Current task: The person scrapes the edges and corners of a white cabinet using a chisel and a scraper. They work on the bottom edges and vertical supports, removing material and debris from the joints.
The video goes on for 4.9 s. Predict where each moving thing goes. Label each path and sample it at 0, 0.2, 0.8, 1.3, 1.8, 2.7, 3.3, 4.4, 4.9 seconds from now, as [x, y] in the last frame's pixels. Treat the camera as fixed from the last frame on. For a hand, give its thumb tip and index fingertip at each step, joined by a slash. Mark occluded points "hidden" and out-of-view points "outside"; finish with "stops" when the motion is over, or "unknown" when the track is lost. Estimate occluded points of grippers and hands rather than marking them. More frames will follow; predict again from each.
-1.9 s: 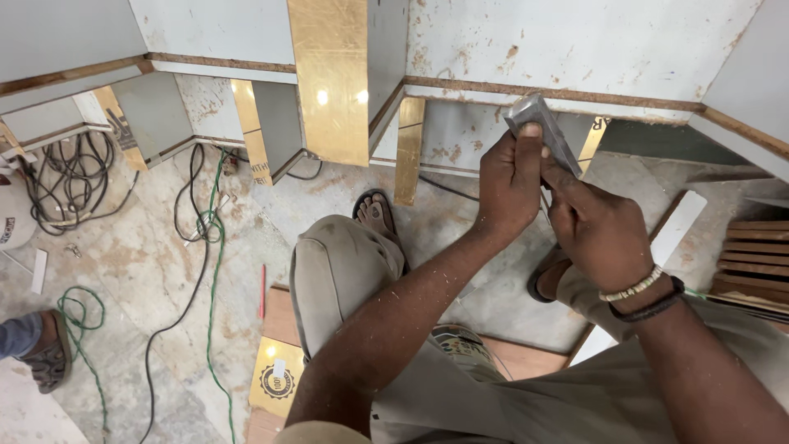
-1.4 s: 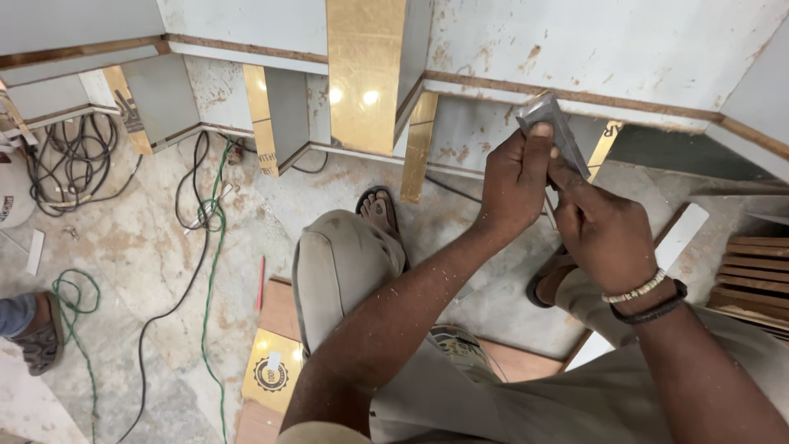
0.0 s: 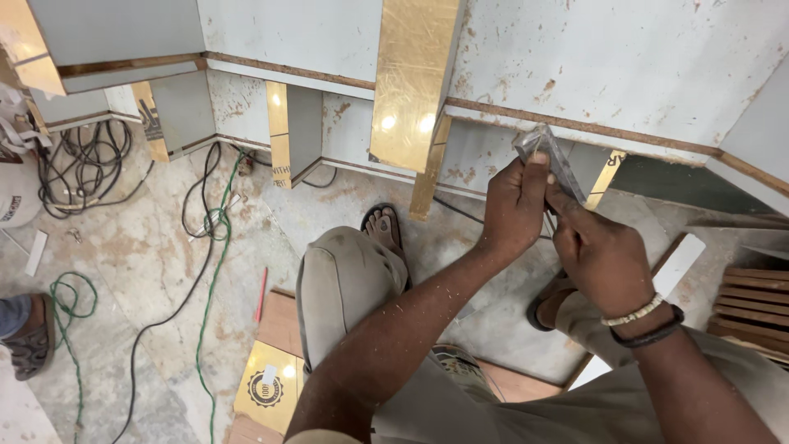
steel chisel with red and blue handle: [565, 180] [571, 181] [553, 168] [553, 174] [548, 172] [536, 166] [525, 165] [509, 156] [509, 157]
left hand: [542, 156]/[553, 187] [546, 157]/[555, 186] [534, 149]/[545, 179] [528, 153]/[540, 183] [525, 149]/[536, 180] [512, 146]/[525, 175] [502, 141]/[517, 170] [485, 131]/[501, 161] [481, 131]/[496, 161]
right hand: [562, 223]/[551, 187] [564, 223]/[552, 184] [557, 217]/[543, 178] [554, 220]/[539, 183] [550, 218]/[535, 180] [537, 217]/[524, 179] [526, 209]/[513, 176] [513, 202]/[497, 165] [513, 203]/[495, 163]

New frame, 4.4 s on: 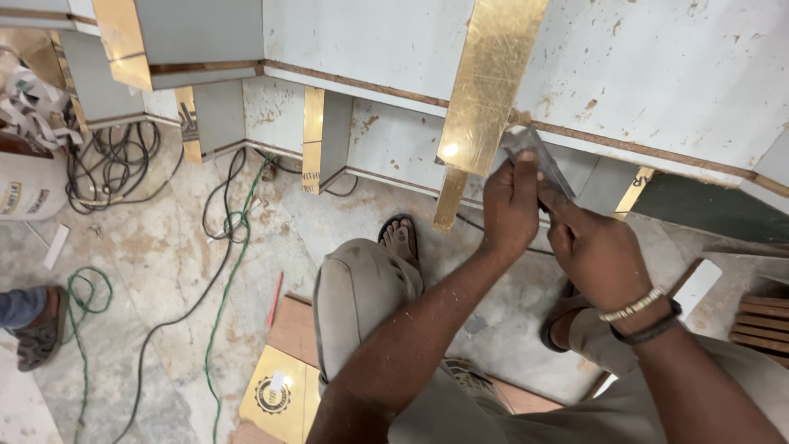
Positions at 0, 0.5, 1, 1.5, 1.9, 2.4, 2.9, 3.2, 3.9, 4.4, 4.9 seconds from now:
steel chisel with red and blue handle: [551, 176] [552, 177] [548, 169] [543, 168] [540, 166] [540, 164] [537, 159] [514, 246] [428, 221] [436, 218] [479, 235]
left hand: [529, 151]/[541, 181] [525, 152]/[537, 181] [524, 149]/[536, 178] [519, 149]/[532, 177] [514, 146]/[527, 174] [510, 144]/[524, 174] [503, 140]/[531, 171] [488, 196]/[525, 214] [390, 174]/[433, 190] [393, 169]/[437, 187] [472, 189]/[476, 202]
right hand: [554, 220]/[540, 184] [554, 221]/[538, 182] [554, 216]/[538, 178] [548, 214]/[532, 178] [547, 213]/[529, 174] [552, 208]/[527, 170] [553, 205]/[527, 165] [548, 277]/[534, 229] [502, 126]/[508, 110] [503, 141]/[502, 132] [493, 208]/[473, 211]

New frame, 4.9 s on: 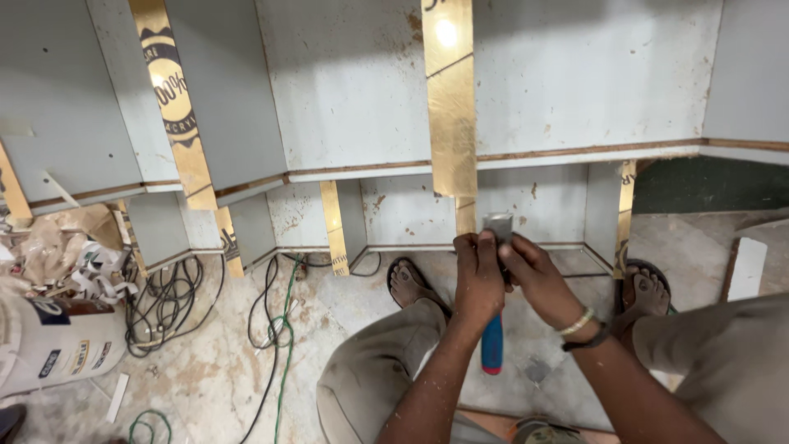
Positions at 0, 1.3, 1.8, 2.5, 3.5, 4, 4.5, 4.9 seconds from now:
steel chisel with red and blue handle: [498, 269] [532, 206] [533, 210] [539, 206] [542, 203] [542, 204] [554, 198] [547, 202]
left hand: [481, 231]/[488, 242] [520, 224]/[507, 241] [518, 231]/[508, 251] [531, 223]/[523, 242] [532, 226]/[523, 248] [534, 223]/[521, 239] [540, 224]/[524, 246] [538, 221]/[527, 238]
right hand: [503, 242]/[488, 250] [552, 188]/[537, 195] [550, 191]/[535, 198] [560, 189]/[548, 195] [562, 188]/[548, 200] [564, 188]/[550, 196] [570, 189]/[554, 195] [563, 190]/[548, 196]

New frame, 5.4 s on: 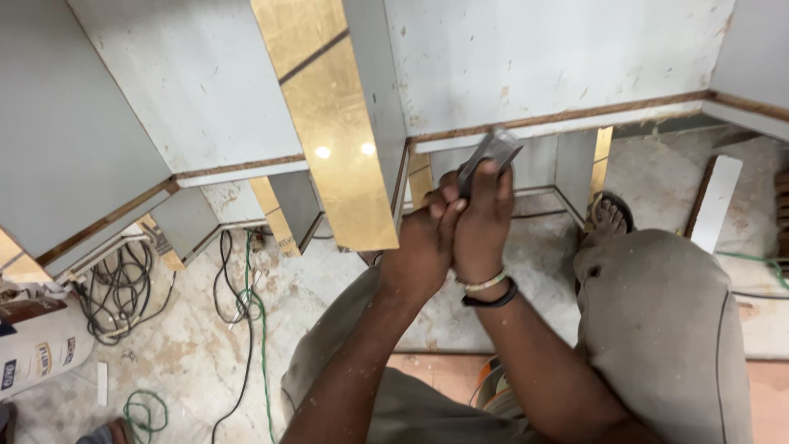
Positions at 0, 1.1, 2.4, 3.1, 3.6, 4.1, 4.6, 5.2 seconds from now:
steel chisel with red and blue handle: [471, 175] [486, 164] [492, 167] [498, 166] [496, 169] [509, 165] [514, 163] [517, 155]
left hand: [466, 203]/[456, 218] [478, 192]/[466, 217] [475, 200]/[462, 225] [483, 194]/[469, 210] [486, 197]/[471, 218] [490, 196]/[471, 225] [496, 193]/[478, 223] [501, 191]/[481, 222]
right hand: [496, 157]/[484, 165] [508, 150]/[490, 160] [507, 156]/[489, 170] [516, 156]/[495, 168] [523, 155]/[502, 168] [528, 152]/[508, 164] [538, 150]/[518, 158] [540, 148]/[519, 163]

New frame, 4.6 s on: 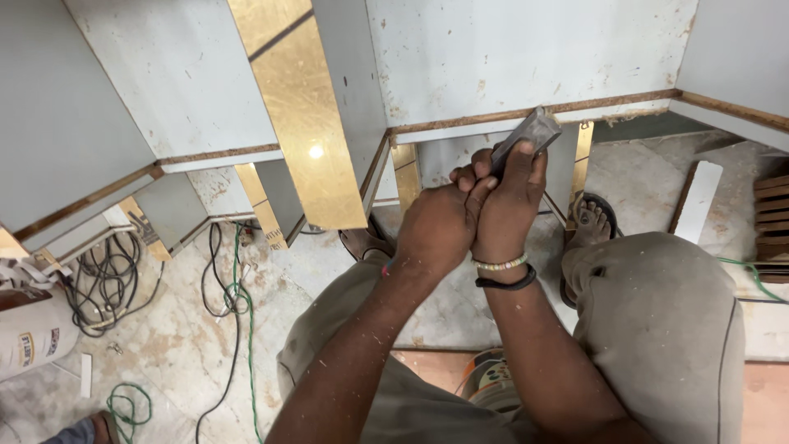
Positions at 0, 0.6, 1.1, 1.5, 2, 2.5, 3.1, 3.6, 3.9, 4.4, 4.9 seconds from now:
steel chisel with red and blue handle: [504, 153] [507, 145] [637, 204] [673, 260] [657, 257] [599, 274] [511, 190] [507, 177] [507, 171] [510, 172] [514, 164]
left hand: [486, 182]/[468, 213] [491, 180]/[472, 213] [520, 115]/[518, 114] [500, 112]/[510, 119] [370, 127]/[389, 135] [478, 180]/[481, 187] [478, 246]/[476, 268] [471, 236]/[468, 261] [473, 232]/[470, 259] [472, 230]/[468, 255] [472, 232]/[466, 252]
right hand: [527, 139]/[508, 148] [529, 137]/[509, 152] [694, 147]/[664, 161] [732, 193]/[704, 209] [699, 197]/[688, 208] [656, 200]/[620, 221] [531, 177]/[514, 189] [517, 168]/[508, 183] [520, 163]/[508, 179] stops

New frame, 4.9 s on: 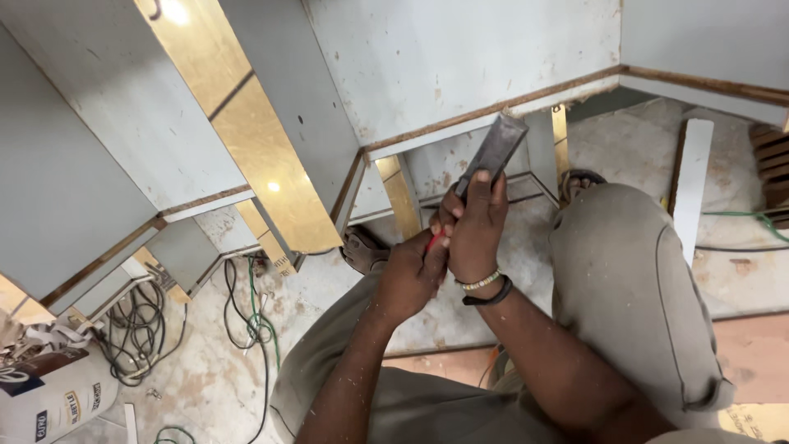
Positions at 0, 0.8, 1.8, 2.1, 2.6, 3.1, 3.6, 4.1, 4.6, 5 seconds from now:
steel chisel with red and blue handle: [472, 176] [479, 182] [489, 178] [489, 182] [494, 175] [502, 177] [510, 173] [520, 166] [527, 166] [540, 159]
left hand: [446, 244]/[446, 263] [451, 242]/[449, 261] [455, 245]/[454, 262] [462, 242]/[459, 260] [464, 239]/[459, 257] [472, 237]/[465, 254] [478, 237]/[473, 257] [490, 231]/[486, 252] [497, 228]/[491, 252] [507, 225]/[499, 249]
right hand: [481, 177]/[472, 188] [486, 179]/[475, 191] [499, 176]/[488, 186] [502, 175]/[489, 186] [504, 172]/[492, 187] [514, 171]/[499, 187] [522, 166]/[508, 185] [531, 161]/[521, 179] [539, 158]/[527, 177] [550, 155]/[540, 172]

